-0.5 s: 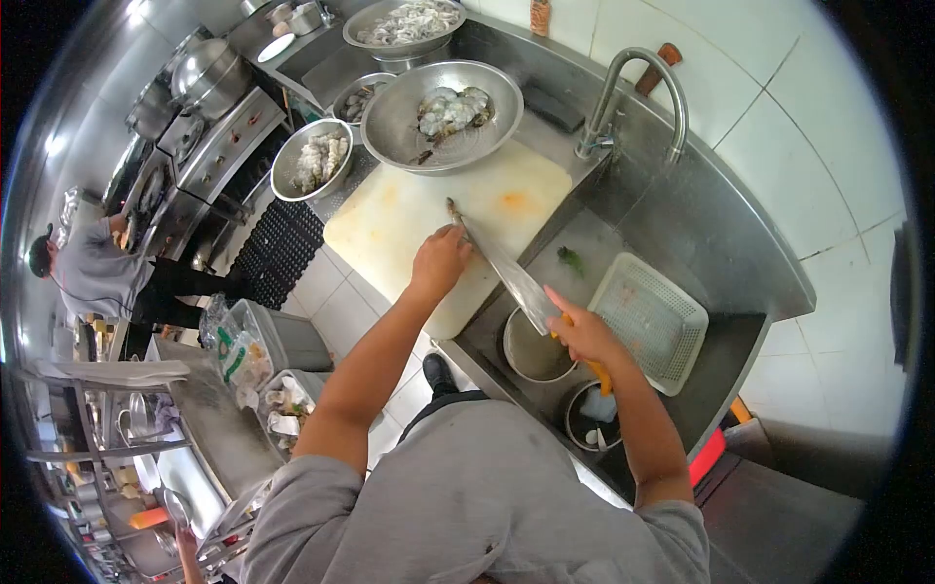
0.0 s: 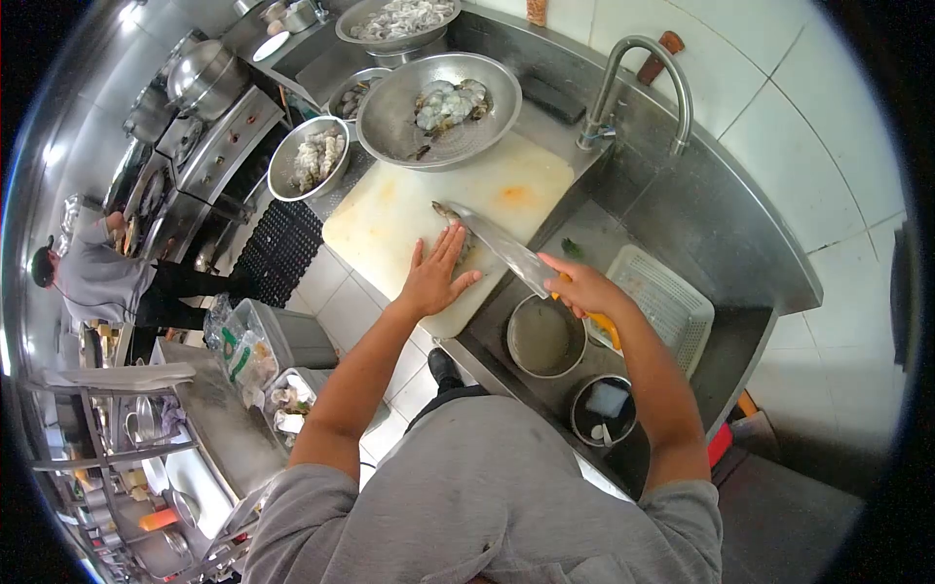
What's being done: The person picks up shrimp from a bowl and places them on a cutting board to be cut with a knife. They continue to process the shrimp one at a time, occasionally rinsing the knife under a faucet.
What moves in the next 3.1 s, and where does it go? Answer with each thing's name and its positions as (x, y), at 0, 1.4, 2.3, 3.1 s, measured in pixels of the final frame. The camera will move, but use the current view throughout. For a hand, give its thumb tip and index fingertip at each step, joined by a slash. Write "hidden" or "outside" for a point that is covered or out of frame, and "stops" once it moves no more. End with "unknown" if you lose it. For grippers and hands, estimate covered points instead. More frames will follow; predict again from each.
chef's knife with yellow handle: (532, 272) (498, 371) (556, 367) (595, 377)
raw shrimp: (454, 223) (457, 225) (456, 222) (629, 202)
left hand: (477, 276)/(460, 228) (482, 273)/(455, 228) (470, 274)/(472, 266) (602, 202)/(604, 202)
right hand: (548, 286)/(542, 254) (513, 402)/(521, 365) (559, 410)/(576, 378) (599, 415)/(613, 388)

